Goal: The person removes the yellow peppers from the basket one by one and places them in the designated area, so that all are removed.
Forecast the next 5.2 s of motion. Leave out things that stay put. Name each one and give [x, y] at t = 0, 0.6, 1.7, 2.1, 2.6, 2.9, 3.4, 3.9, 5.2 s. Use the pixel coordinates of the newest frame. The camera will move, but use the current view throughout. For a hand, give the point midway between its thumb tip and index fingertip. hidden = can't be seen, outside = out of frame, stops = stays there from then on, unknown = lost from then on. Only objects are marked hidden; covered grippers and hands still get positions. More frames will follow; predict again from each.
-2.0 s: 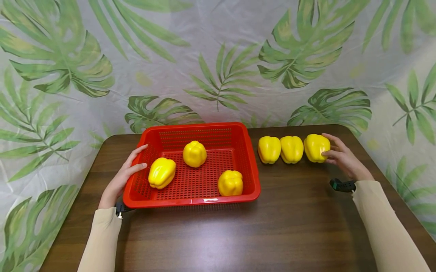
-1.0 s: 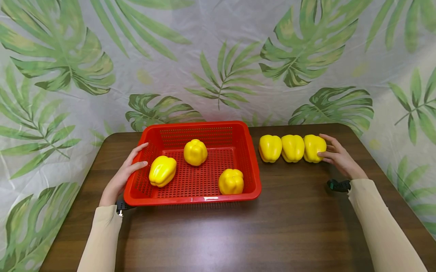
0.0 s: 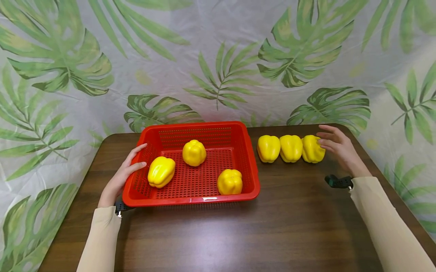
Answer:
yellow bell pepper: [230, 182] [230, 182] [230, 182] [230, 182] [230, 182] [230, 182] [230, 183] [220, 177] [213, 168]
right hand: [319, 133] [283, 134] [235, 143] [223, 154] [219, 170] [218, 174] [219, 179] [217, 170] [212, 162]

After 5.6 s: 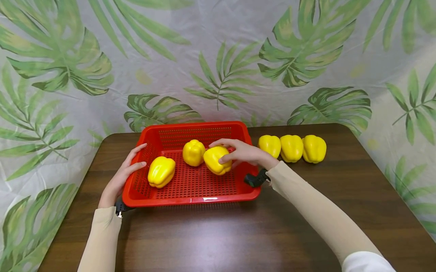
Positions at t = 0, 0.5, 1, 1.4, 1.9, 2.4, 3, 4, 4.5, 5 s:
yellow bell pepper: [217, 160] [221, 154] [229, 149] [238, 143] [250, 142] [259, 142] [270, 147] [278, 160] [278, 168] [278, 172]
right hand: [217, 154] [223, 148] [231, 142] [241, 136] [253, 135] [262, 135] [274, 139] [282, 153] [282, 162] [281, 165]

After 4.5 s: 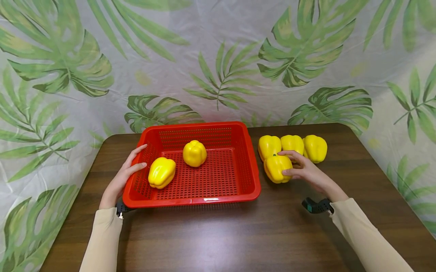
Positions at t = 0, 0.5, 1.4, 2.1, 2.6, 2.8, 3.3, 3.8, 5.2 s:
right hand: [283, 162] [282, 165] [280, 166] [285, 157] [273, 147] [265, 143] [243, 138] [222, 141] [194, 145]

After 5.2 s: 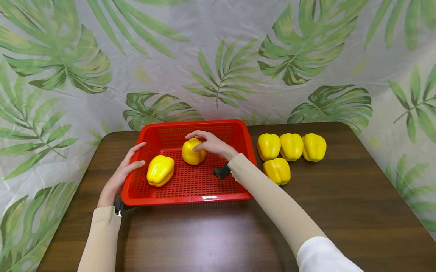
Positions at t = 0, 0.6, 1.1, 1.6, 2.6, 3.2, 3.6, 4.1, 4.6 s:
yellow bell pepper: [193, 152] [193, 152] [197, 151] [202, 153] [206, 158] [207, 161] [209, 157] [214, 151] [221, 149]
right hand: [193, 144] [190, 148] [196, 147] [203, 148] [205, 154] [205, 156] [207, 152] [213, 144] [222, 141]

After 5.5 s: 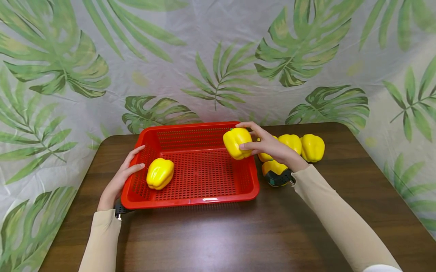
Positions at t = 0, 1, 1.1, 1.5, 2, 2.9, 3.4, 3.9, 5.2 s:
yellow bell pepper: [238, 144] [268, 144] [271, 145] [284, 148] [296, 153] [303, 167] [302, 172] stops
right hand: [241, 136] [272, 137] [275, 137] [288, 140] [301, 146] [309, 160] [307, 166] [305, 165] [298, 148]

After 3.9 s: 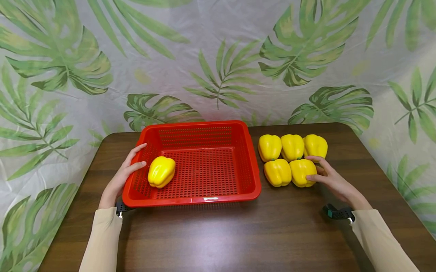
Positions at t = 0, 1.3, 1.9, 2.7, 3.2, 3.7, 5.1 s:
right hand: [308, 166] [301, 149] [272, 146] [238, 140] [217, 143] [199, 150] [172, 165]

